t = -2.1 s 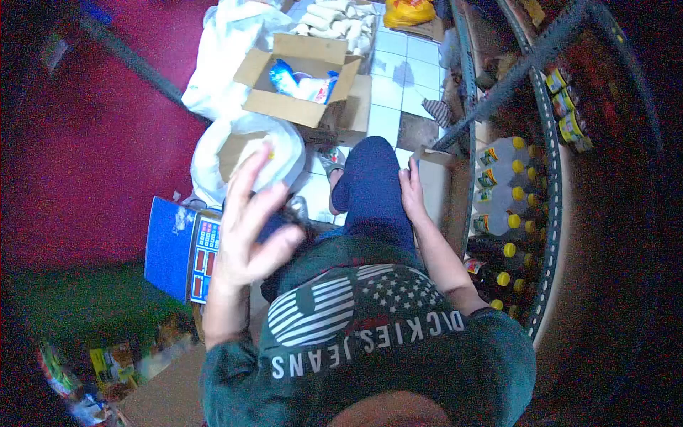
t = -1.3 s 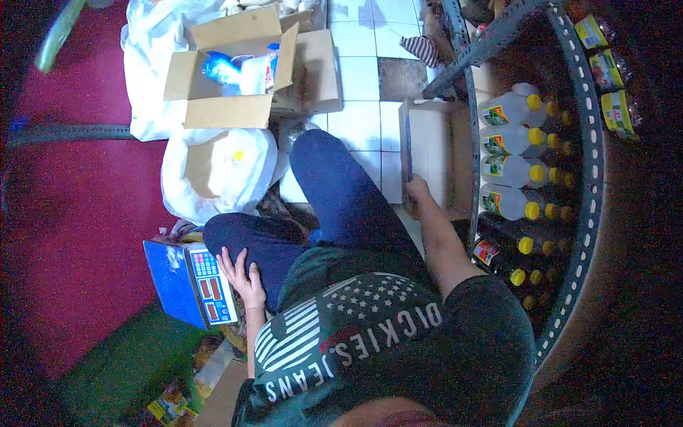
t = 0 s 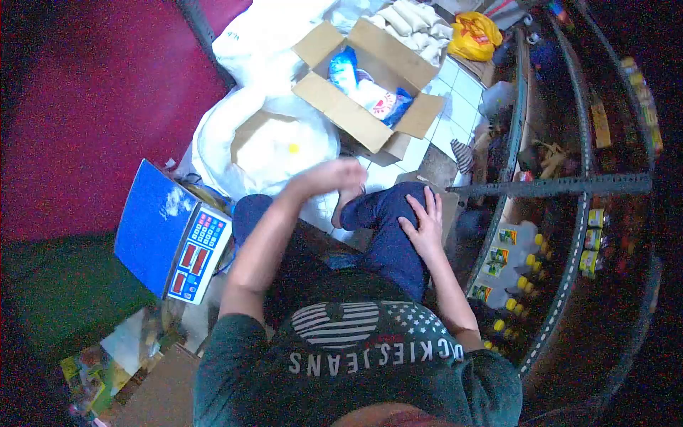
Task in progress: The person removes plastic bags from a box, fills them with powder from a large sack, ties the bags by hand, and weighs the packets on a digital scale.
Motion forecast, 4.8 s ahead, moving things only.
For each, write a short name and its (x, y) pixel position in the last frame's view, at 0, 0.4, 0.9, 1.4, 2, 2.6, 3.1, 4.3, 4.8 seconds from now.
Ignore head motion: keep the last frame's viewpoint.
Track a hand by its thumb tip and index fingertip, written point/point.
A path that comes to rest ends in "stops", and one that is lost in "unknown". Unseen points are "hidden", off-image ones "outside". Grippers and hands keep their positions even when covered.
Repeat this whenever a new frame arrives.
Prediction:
small clear plastic bag: hidden hidden (369, 95) (381, 87) (369, 106) (342, 83) (351, 69) (384, 82) (381, 87)
left hand: (360, 175)/(368, 178) (327, 115)/(323, 103) (336, 114)/(337, 81) (340, 124)/(340, 98) (335, 124)/(337, 98) (337, 124)/(338, 96) (339, 124)/(339, 96) (339, 118)/(338, 97) (339, 104)/(339, 94)
right hand: (403, 221)/(410, 199) (403, 145)/(404, 133) (370, 92)/(367, 80) (405, 89)/(402, 81) (383, 100)/(378, 91) (352, 70)/(355, 71) (373, 64)/(369, 74) (412, 82)/(411, 86) (411, 81)/(408, 81)

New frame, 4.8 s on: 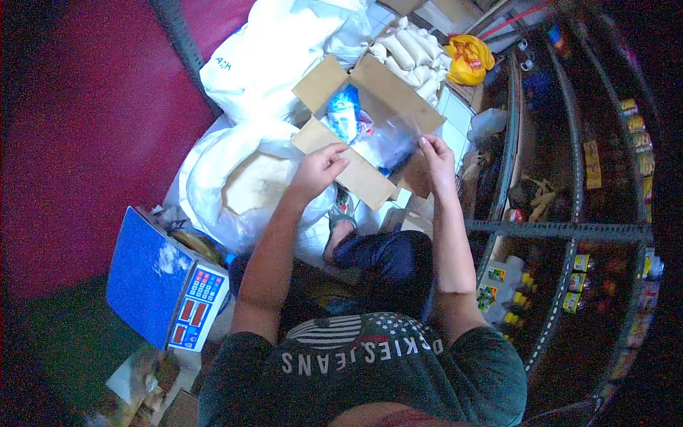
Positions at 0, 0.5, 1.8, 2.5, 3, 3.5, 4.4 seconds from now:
small clear plastic bag: (388, 143) (373, 147) (342, 284) (343, 261) (344, 262) (349, 264) (352, 262)
left hand: (345, 163)/(343, 149) (339, 153)/(348, 147) (331, 275)/(331, 268) (336, 264)/(330, 263) (340, 266)/(335, 263) stops
right hand: (421, 140)/(417, 139) (400, 154)/(390, 157) (357, 288)/(355, 259) unknown

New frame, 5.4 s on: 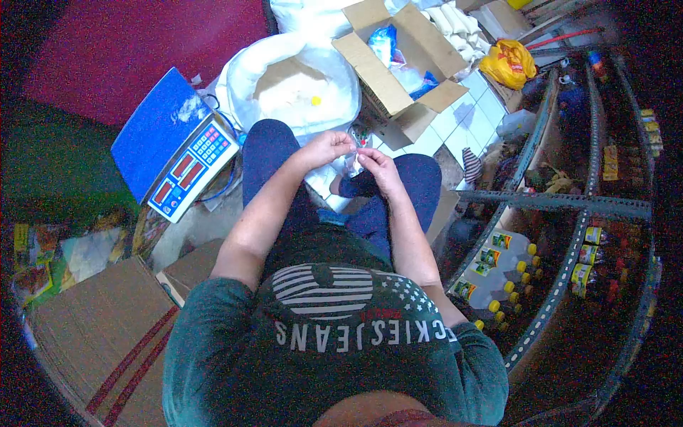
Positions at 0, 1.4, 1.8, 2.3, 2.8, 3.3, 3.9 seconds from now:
left hand: (351, 149)/(349, 150) (356, 167)/(354, 165) (356, 160)/(350, 159) (345, 150)/(337, 149) (354, 149)/(350, 144) (360, 161)/(353, 158) (353, 175)/(355, 164)
right hand: (361, 156)/(359, 155) (352, 170)/(359, 168) (353, 166)/(359, 164) (353, 162)/(360, 163) (347, 171)/(357, 170) (354, 166)/(355, 164) (357, 167)/(359, 167)

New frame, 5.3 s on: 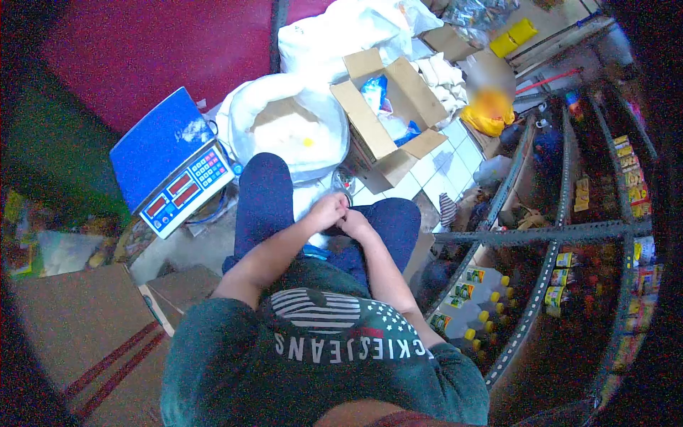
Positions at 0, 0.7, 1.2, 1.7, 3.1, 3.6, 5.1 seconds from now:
small clear plastic bag: (344, 215) (348, 213) (348, 206) (339, 211) (322, 216) (323, 221) (316, 208)
left hand: (351, 204)/(347, 201) (342, 217)/(349, 207) (350, 214)/(351, 205) (344, 206)/(347, 200) (326, 204)/(326, 200) (328, 209)/(324, 206) (318, 196)/(319, 192)
right hand: (335, 221)/(339, 218) (344, 216)/(347, 208) (347, 209)/(353, 201) (335, 216)/(340, 206) (315, 236)/(322, 223) (318, 241)/(326, 228) (316, 221)/(317, 209)

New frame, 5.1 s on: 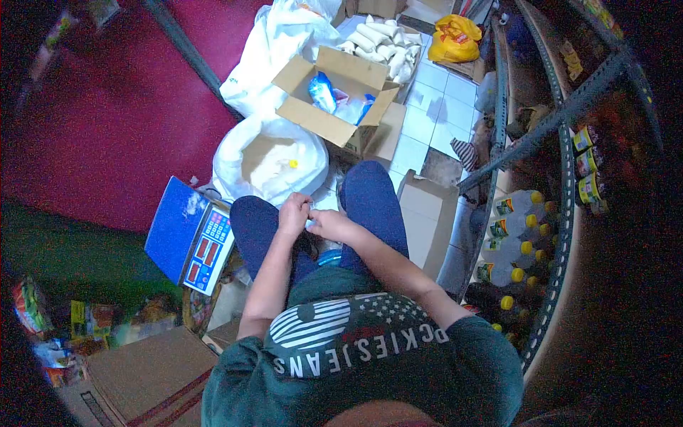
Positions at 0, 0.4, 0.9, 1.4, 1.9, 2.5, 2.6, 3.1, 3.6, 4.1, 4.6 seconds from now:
small clear plastic bag: (309, 217) (308, 192) hidden hidden hidden hidden hidden hidden (221, 134) (251, 160) (257, 152)
cut-bottle scoop with yellow cap: (284, 164) (284, 164) (284, 164) (279, 159) (271, 152) (283, 144) (288, 144) (282, 154) (273, 167) (276, 147) (263, 139)
left hand: (307, 206)/(308, 202) (301, 185)/(303, 184) (211, 124)/(214, 118) (197, 127)/(198, 120) (187, 134)/(190, 129) (198, 128)/(200, 123) (199, 129)/(201, 123) (203, 128)/(205, 122) (217, 133)/(220, 127) (242, 155)/(243, 156) (249, 148)/(253, 139)
right hand: (311, 228)/(309, 217) (317, 199)/(315, 185) (283, 153)/(281, 146) (279, 156)/(282, 148) (265, 144)/(263, 136) (286, 142)/(282, 136) (291, 142)/(288, 135) (279, 165)/(276, 155) (280, 172)/(279, 159) (284, 157)/(287, 138) (273, 147)/(269, 130)

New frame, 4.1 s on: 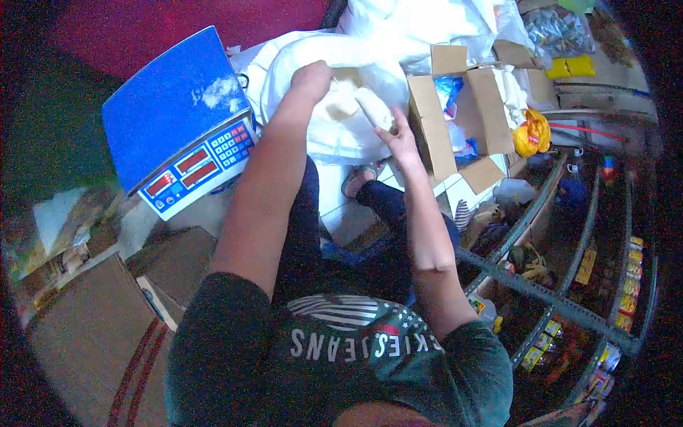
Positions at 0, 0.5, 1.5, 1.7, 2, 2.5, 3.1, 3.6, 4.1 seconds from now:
small clear plastic bag: (331, 91) (350, 94) (365, 94) (365, 91) (365, 79) (366, 52) (372, 44) (359, 53) (341, 80)
cut-bottle scoop with yellow cap: (374, 108) (378, 95) (371, 80) (368, 75) (376, 71) (339, 87) (314, 100) (348, 110) (376, 84)
left hand: (326, 77)/(323, 77) (347, 82)/(358, 75) (352, 78)/(355, 75) (352, 76)/(354, 74) (352, 68)/(355, 65) (356, 42)/(362, 39) (363, 38)/(371, 34) (351, 43)/(359, 39) (333, 70)/(341, 64)
right hand: (376, 130)/(390, 111) (383, 116)/(392, 93) (385, 89)/(383, 67) (388, 83)/(382, 61) (394, 86)/(392, 59) (360, 103)/(360, 90) (332, 112)/(330, 100) (351, 123)/(357, 106) (381, 106)/(391, 86)

